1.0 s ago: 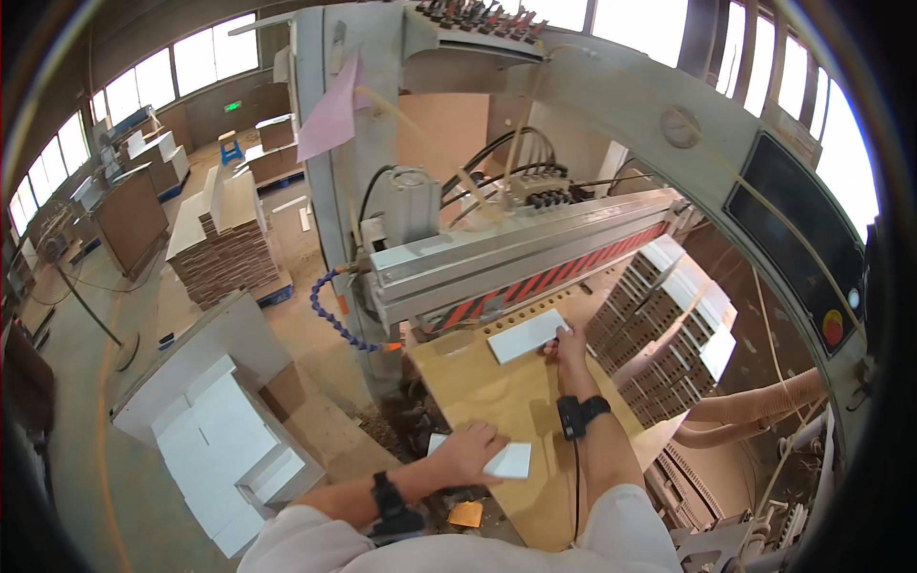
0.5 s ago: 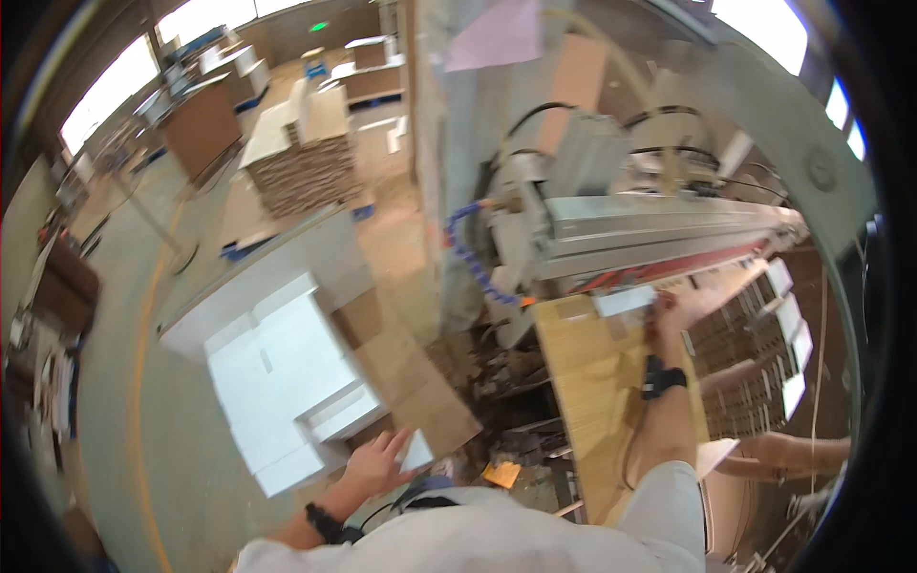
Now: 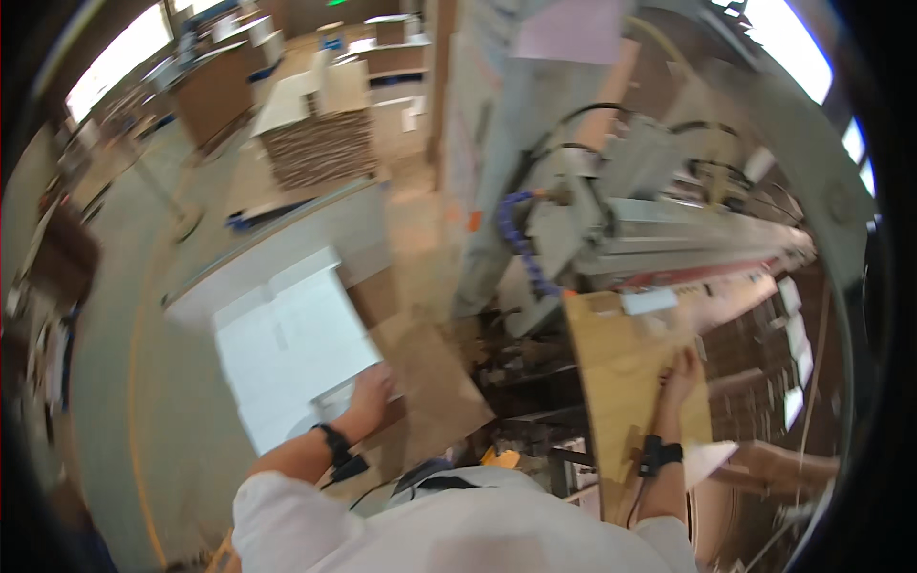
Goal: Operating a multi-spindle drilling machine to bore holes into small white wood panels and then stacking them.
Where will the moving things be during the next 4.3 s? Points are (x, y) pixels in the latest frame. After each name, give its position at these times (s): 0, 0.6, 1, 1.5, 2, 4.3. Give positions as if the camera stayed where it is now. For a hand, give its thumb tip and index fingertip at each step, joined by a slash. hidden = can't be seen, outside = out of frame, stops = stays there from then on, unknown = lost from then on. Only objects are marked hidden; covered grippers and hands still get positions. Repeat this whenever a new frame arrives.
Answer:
small white wood panel: (348, 398) (355, 403) (361, 406) (367, 409) (367, 409) hidden
small white wood panel: (649, 301) (649, 301) (649, 301) (649, 301) (649, 301) (352, 398)
small white wood panel: hidden (790, 401) (790, 401) (788, 405) (688, 410) (646, 298)
left hand: (381, 396)/(390, 375) (508, 426)/(522, 393) (633, 435)/(647, 418) (635, 428)/(636, 417) (631, 429)/(633, 417) (382, 401)/(379, 375)
right hand: (682, 354)/(686, 348) (714, 375)/(713, 368) (797, 394)/(803, 395) (794, 404)/(793, 403) (707, 398)/(713, 384) (679, 336)/(685, 329)

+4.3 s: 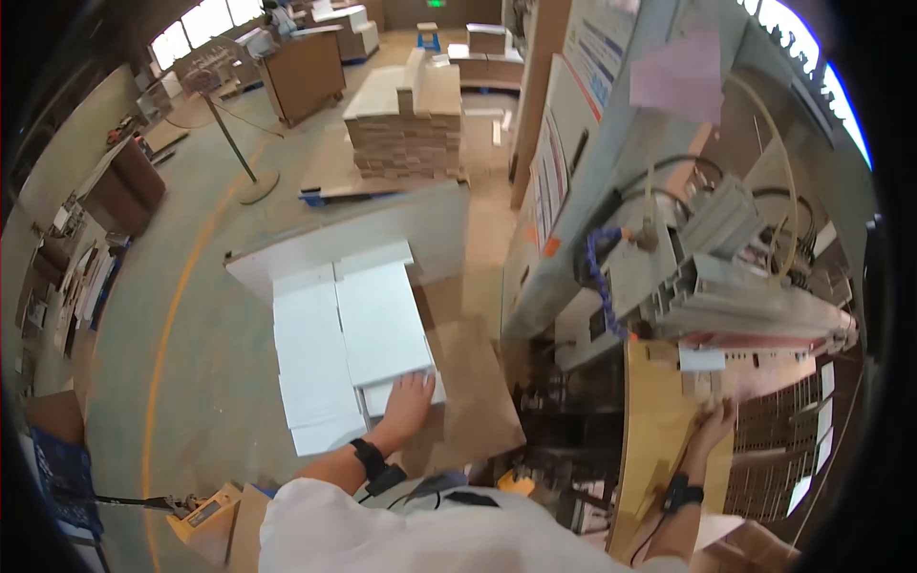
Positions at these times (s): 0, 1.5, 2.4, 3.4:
small white wood panel: (401, 394) hidden (426, 411) (426, 411)
small white wood panel: (702, 360) (702, 360) (702, 360) (695, 377)
small white wood panel: (800, 494) (788, 478) (677, 454) (694, 445)
left hand: (429, 403)/(433, 378) (644, 482)/(655, 474) (648, 468)/(654, 458) (699, 412)/(717, 391)
right hand: (721, 406)/(728, 400) (807, 479)/(805, 478) (714, 454)/(711, 447) (728, 442)/(724, 435)

